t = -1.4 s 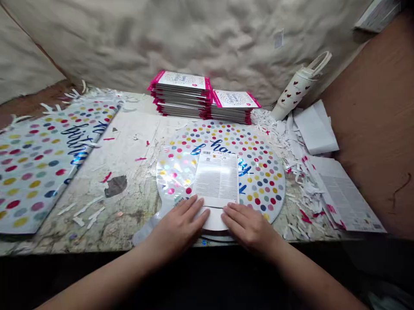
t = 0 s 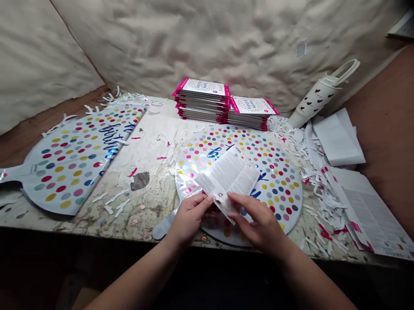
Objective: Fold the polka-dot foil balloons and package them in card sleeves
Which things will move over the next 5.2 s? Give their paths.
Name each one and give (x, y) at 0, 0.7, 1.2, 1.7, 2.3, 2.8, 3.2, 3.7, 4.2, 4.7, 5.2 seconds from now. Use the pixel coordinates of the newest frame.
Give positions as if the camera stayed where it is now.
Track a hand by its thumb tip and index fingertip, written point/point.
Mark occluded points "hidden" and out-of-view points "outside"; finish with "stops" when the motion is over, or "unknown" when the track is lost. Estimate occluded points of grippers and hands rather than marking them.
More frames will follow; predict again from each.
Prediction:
pink and white card sleeve: (230, 178) (288, 179) (282, 106) (251, 100) stops
polka-dot foil birthday balloon: (256, 177) (256, 177) (256, 177) (256, 177) (242, 171) (242, 179) (244, 185) (242, 184) stops
left hand: (217, 198)/(219, 206) (249, 193)/(258, 164) (268, 116)/(278, 107) (252, 109)/(253, 96) (211, 235)/(226, 227) (224, 240)/(230, 229) (222, 247)/(230, 233) (220, 242)/(223, 247) (232, 233)/(227, 232) (233, 227)/(224, 229) (217, 214)/(217, 221)
right hand: (231, 216)/(224, 199) (306, 185)/(298, 169) (334, 178)/(335, 170) (305, 191)/(304, 182) (266, 242)/(251, 231) (266, 247)/(251, 234) (269, 253)/(257, 250) (263, 252)/(256, 253) (248, 236)/(245, 239) (243, 225)/(246, 229) (238, 224)/(234, 216)

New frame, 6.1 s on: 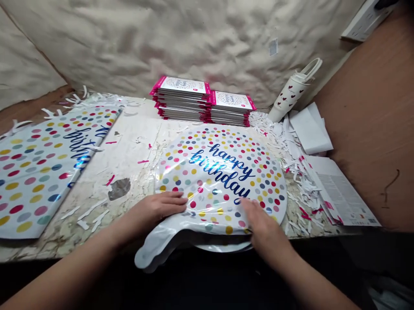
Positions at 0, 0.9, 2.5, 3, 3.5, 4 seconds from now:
polka-dot foil birthday balloon: (221, 174) (222, 152) (194, 146) (192, 148) (283, 99) (211, 186)
left hand: (176, 213)/(190, 210) (177, 153)/(170, 156) (216, 204)/(217, 187) (161, 165)/(164, 170) (184, 182)/(189, 176) (204, 204)/(203, 199)
right hand: (259, 223)/(242, 201) (265, 155)/(269, 159) (176, 184)/(159, 162) (174, 169)/(174, 165) (283, 128)/(282, 123) (247, 201)/(244, 174)

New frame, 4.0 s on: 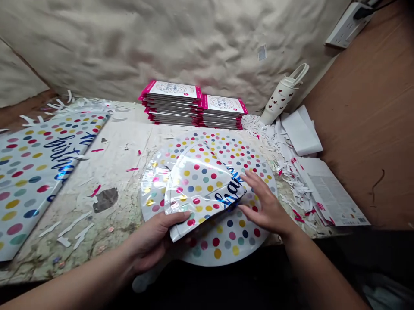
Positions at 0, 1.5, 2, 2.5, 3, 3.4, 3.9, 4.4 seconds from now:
polka-dot foil birthday balloon: (202, 194) (207, 209) (211, 210) (200, 191) (196, 198) (200, 202) (205, 202) (205, 191)
left hand: (195, 214)/(194, 208) (225, 195)/(233, 181) (214, 213)/(229, 201) unknown
right hand: (239, 208)/(235, 181) (232, 219)/(220, 216) (247, 220)/(233, 218) (241, 198)/(233, 197) (243, 220)/(230, 222) (209, 190)/(203, 181) (239, 202)/(241, 170) (239, 191)/(237, 199)

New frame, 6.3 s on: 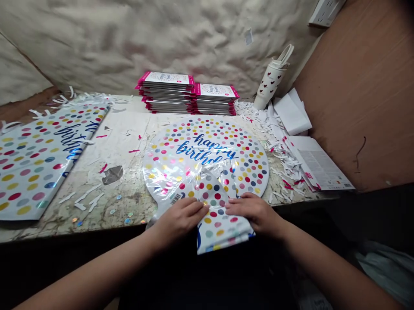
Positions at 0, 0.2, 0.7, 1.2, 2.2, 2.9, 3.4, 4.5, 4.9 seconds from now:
polka-dot foil birthday balloon: (219, 211) (221, 183) (212, 181) (217, 176) (158, 167) (265, 151) (238, 149) (231, 155) (230, 158)
pink and white card sleeve: (318, 164) (318, 164) (318, 164) (318, 164) (225, 177) (224, 173) (208, 189) (208, 197) (209, 195)
left hand: (199, 214)/(211, 208) (206, 192)/(201, 201) (207, 180)/(202, 188) (217, 184)/(207, 184) (154, 187)/(156, 173) (228, 186)/(227, 178) (205, 190)/(209, 192) (220, 166)/(220, 169) (216, 162)/(219, 164)
right hand: (236, 220)/(226, 215) (235, 185)/(234, 192) (211, 179)/(210, 166) (220, 180)/(219, 161) (203, 196)/(202, 192) (269, 156)/(262, 151) (240, 150)/(241, 149) (230, 153)/(231, 154) (221, 156)/(222, 155)

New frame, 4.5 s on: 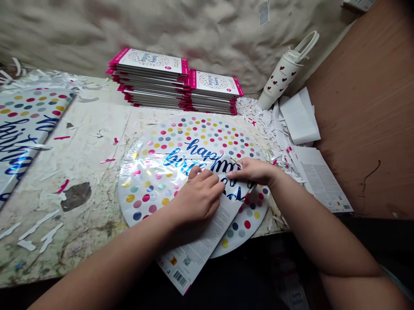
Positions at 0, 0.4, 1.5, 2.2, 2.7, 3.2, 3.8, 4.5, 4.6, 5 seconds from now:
pink and white card sleeve: (201, 234) (201, 232) (208, 228) (215, 237) (217, 235) (197, 174) (195, 188) (199, 176) (198, 176) (200, 173)
left hand: (218, 194)/(216, 196) (212, 189)/(216, 189) (191, 196)/(190, 201) (202, 207)/(199, 228) (204, 207)/(201, 229) (183, 202)/(164, 168) (190, 236)/(198, 227) (183, 225)/(199, 213) (187, 226)/(199, 212) (199, 205)/(192, 199)
right hand: (231, 177)/(231, 175) (219, 178)/(220, 176) (222, 166)/(218, 163) (207, 200)/(201, 203) (220, 189)/(212, 187) (222, 199)/(202, 186) (215, 228)/(210, 221) (208, 212)/(202, 200) (207, 210)/(204, 200) (208, 200)/(208, 200)

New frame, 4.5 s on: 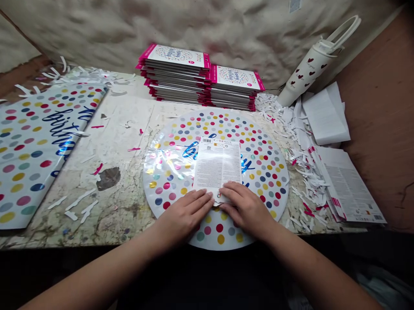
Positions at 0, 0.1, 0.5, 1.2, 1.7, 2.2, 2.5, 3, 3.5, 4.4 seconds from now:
pink and white card sleeve: (217, 168) (217, 168) (218, 166) (223, 180) (224, 178) (215, 173) (298, 151) (171, 44) (172, 50) (172, 50)
polka-dot foil birthday balloon: (246, 168) (246, 168) (246, 168) (246, 168) (246, 168) (246, 168) (246, 168) (246, 168) (218, 167) (219, 170)
left hand: (200, 214)/(215, 204) (203, 215)/(216, 204) (215, 197)/(208, 190) (224, 207)/(224, 211) (209, 193)/(212, 202) (204, 186)/(202, 172) (227, 178)/(250, 140) (174, 59)/(182, 55) unknown
right hand: (224, 204)/(219, 192) (223, 202)/(221, 192) (224, 193)/(224, 193) (237, 216)/(225, 203) (229, 223)/(223, 205) (260, 218)/(272, 220) (307, 157)/(310, 144) (305, 159)/(291, 148) (257, 235)/(237, 225) (225, 214)/(224, 220)

